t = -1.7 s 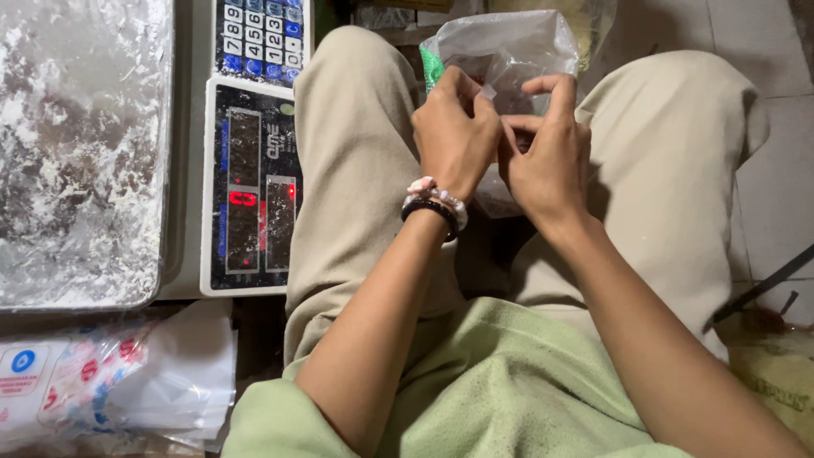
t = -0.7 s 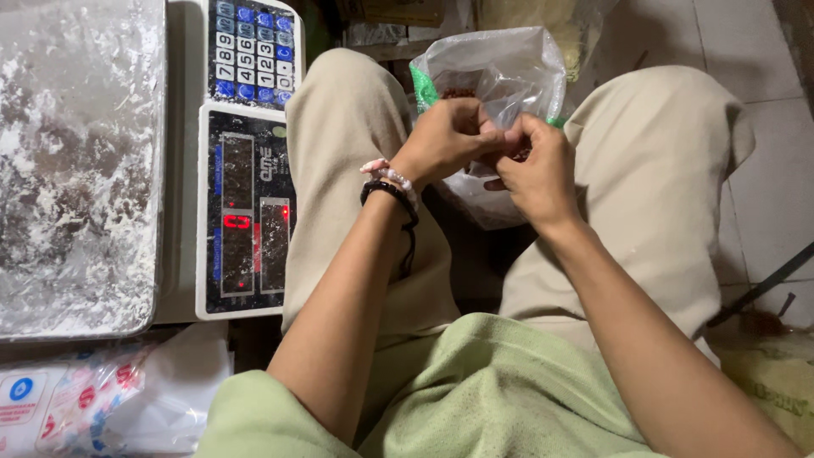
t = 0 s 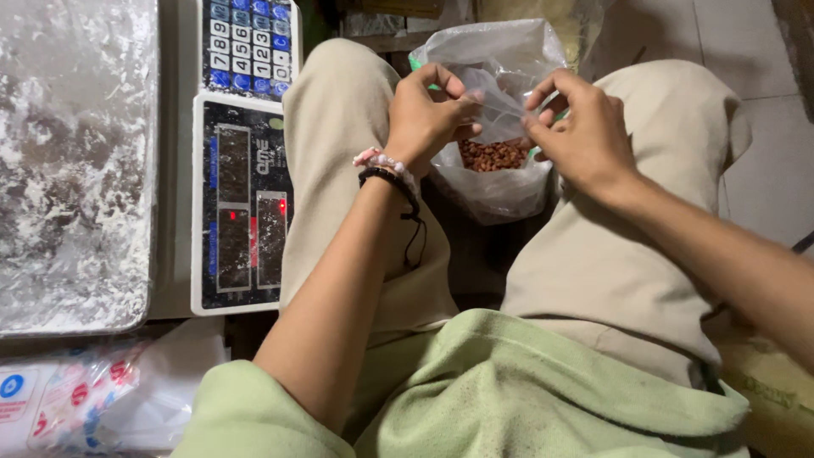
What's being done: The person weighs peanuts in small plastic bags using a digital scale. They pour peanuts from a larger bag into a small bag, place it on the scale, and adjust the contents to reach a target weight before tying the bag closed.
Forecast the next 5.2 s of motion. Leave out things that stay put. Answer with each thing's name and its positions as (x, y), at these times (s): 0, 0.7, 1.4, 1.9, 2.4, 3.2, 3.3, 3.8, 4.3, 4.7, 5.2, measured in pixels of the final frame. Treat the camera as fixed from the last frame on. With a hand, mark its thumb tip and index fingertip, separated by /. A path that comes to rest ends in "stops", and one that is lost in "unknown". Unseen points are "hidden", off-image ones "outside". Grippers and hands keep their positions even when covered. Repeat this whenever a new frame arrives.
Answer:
small clear plastic bag: (499, 108) (494, 117) (497, 107) (505, 116) (489, 120) (485, 106) (488, 103) (490, 99) (488, 94) (481, 97) (476, 97)
left hand: (478, 93)/(457, 95) (466, 100)/(453, 99) (473, 65)/(477, 83) (488, 73)/(498, 96) (467, 72)/(488, 93) (464, 67)/(480, 90) (471, 68)/(485, 90) (479, 102)/(459, 62) (499, 132)/(517, 115) (475, 135)/(498, 116) (477, 142)/(498, 122)
right hand: (528, 115)/(535, 108) (527, 97)/(527, 96) (530, 69)/(540, 94) (532, 68)/(500, 89) (519, 67)/(497, 95) (498, 112)/(495, 100) (500, 113)/(495, 99) (502, 124)/(494, 92) (523, 111)/(520, 92) (513, 116)/(507, 86) (505, 120)/(508, 97)

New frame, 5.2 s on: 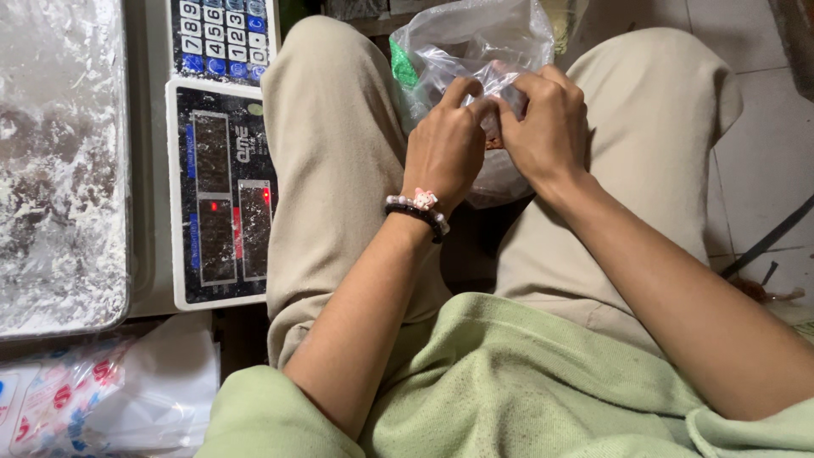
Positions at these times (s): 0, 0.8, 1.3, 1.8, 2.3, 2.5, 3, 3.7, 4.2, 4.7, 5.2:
small clear plastic bag: (468, 76) (457, 73) (453, 72) (453, 70) (461, 73) (459, 71) (459, 65) (469, 53) (480, 84) (481, 100) (485, 96)
clear plastic scoop: hidden hidden hidden hidden hidden hidden hidden hidden (514, 54) (515, 59) (513, 91)
left hand: (470, 126)/(492, 103) (484, 114)/(489, 78) (477, 120)/(488, 77) (486, 112)/(491, 75) (473, 120)/(497, 88) (477, 126)/(496, 88) (482, 123)/(494, 78) (455, 58)/(446, 14) (453, 102)/(468, 62) (454, 118)/(467, 92) (466, 117)/(469, 83)
right hand: (499, 102)/(503, 76) (491, 118)/(496, 76) (498, 108)/(497, 90) (502, 110)/(498, 92) (497, 104)/(498, 83) (504, 105)/(494, 63) (495, 120)/(491, 53) (496, 125)/(485, 40) (513, 87)/(490, 39) (498, 110)/(490, 48) (496, 114)/(496, 70)

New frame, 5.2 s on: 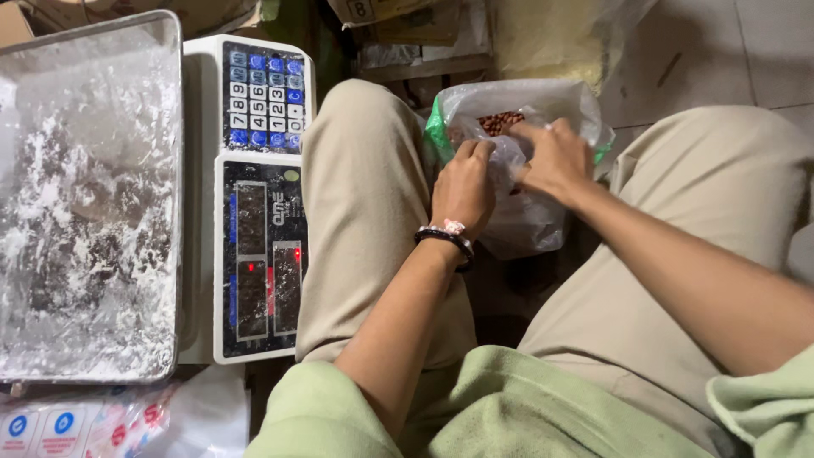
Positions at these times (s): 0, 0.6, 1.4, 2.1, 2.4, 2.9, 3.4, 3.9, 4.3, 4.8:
small clear plastic bag: (502, 158) (488, 149) (495, 136) (505, 140) (503, 138) (496, 136) (491, 135) stops
clear plastic scoop: (532, 146) (534, 153) (557, 145) (583, 120) (580, 125) (568, 121) (557, 122) (547, 119) (545, 120) (540, 117)
left hand: (485, 177)/(487, 146) (470, 158)/(475, 126) (473, 142)/(498, 111) (487, 139)/(508, 108) (496, 142)/(509, 102) (496, 149)/(500, 104) (490, 148)/(496, 108) (487, 150)/(489, 110) stops
right hand: (516, 168)/(515, 127) (544, 125)/(532, 116) (622, 94)/(590, 94) (652, 78)/(630, 66) (616, 94)/(620, 71) (575, 87)/(609, 64) (559, 87)/(596, 59) (548, 91)/(584, 62) (543, 93)/(579, 61) (540, 96)/(574, 60)

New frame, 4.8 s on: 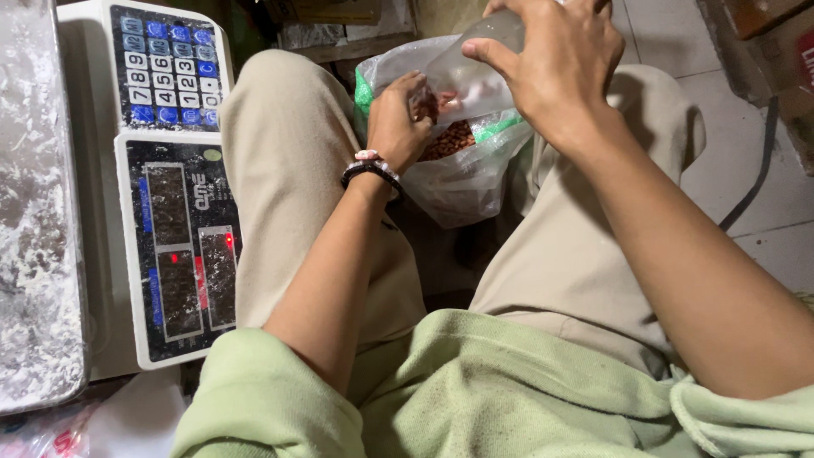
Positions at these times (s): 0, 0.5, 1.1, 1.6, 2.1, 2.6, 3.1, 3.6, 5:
clear plastic scoop: (472, 74) (469, 75) (469, 76) (456, 87) (469, 122) (473, 122) (496, 85) (482, 75) (472, 65)
left hand: (425, 115)/(421, 76) (420, 113)/(419, 76) (406, 108)/(397, 68) (407, 112)/(401, 68) (407, 117)/(405, 67) (409, 116)/(403, 72) (411, 122)/(408, 76) (414, 116)/(412, 77) (410, 113)/(409, 72)
right hand: (470, 50)/(499, 12) (466, 52)/(495, 11) (452, 123)/(452, 78) (455, 137)/(443, 100) (455, 132)/(455, 104) (498, 91)/(484, 79) (548, 42)/(526, 34) (512, 37)/(510, 20) (474, 31)/(519, 13)

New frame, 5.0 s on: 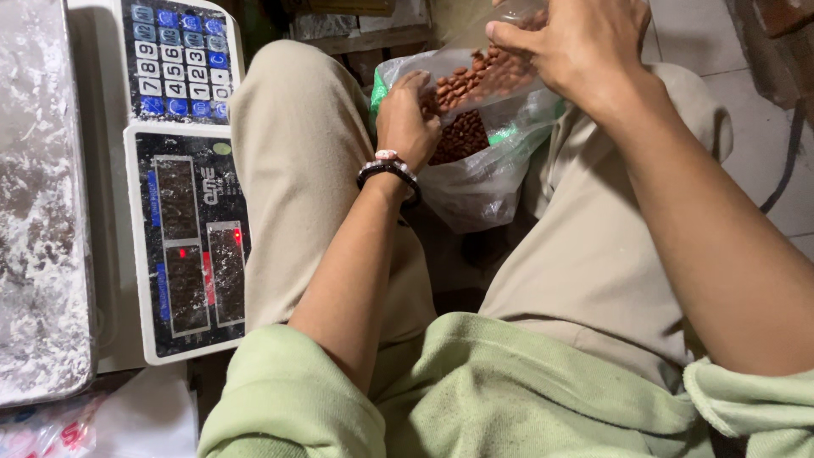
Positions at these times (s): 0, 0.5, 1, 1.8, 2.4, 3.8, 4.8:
small clear plastic bag: (430, 102) (430, 102) (430, 101) (437, 99) (439, 104) (436, 105) (449, 115)
clear plastic scoop: (490, 66) (485, 68) (483, 68) (479, 69) (501, 77) (498, 89) (498, 89)
left hand: (424, 115)/(424, 73) (424, 116)/(423, 74) (423, 112)/(423, 73) (423, 114)/(425, 74) (420, 112)/(422, 75) (433, 117)/(430, 79) (450, 118)/(429, 113)

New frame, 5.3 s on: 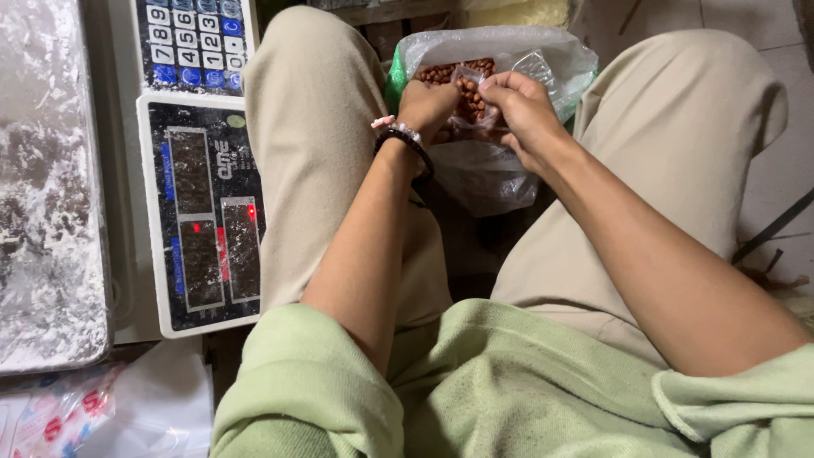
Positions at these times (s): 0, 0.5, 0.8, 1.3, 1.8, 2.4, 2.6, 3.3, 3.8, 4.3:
clear plastic scoop: (530, 70) (530, 70) hidden hidden hidden hidden hidden (524, 74) (506, 70) (507, 90)
left hand: (451, 91)/(453, 104) (446, 93)/(438, 89) (454, 77)/(444, 66) (449, 87)/(467, 73) (450, 93)/(451, 79) (446, 87)/(448, 74) (447, 91)/(444, 73) (448, 92)/(454, 61) (451, 98)/(461, 67) (452, 98)/(458, 67)
right hand: (483, 89)/(483, 91) (487, 89)/(489, 86) (494, 77)/(496, 66) (493, 79)/(499, 63) (487, 90)/(493, 84) (497, 88)/(503, 82) (498, 82)/(505, 77) (497, 128)/(504, 67) (506, 104)/(485, 71) (493, 114)/(504, 65)

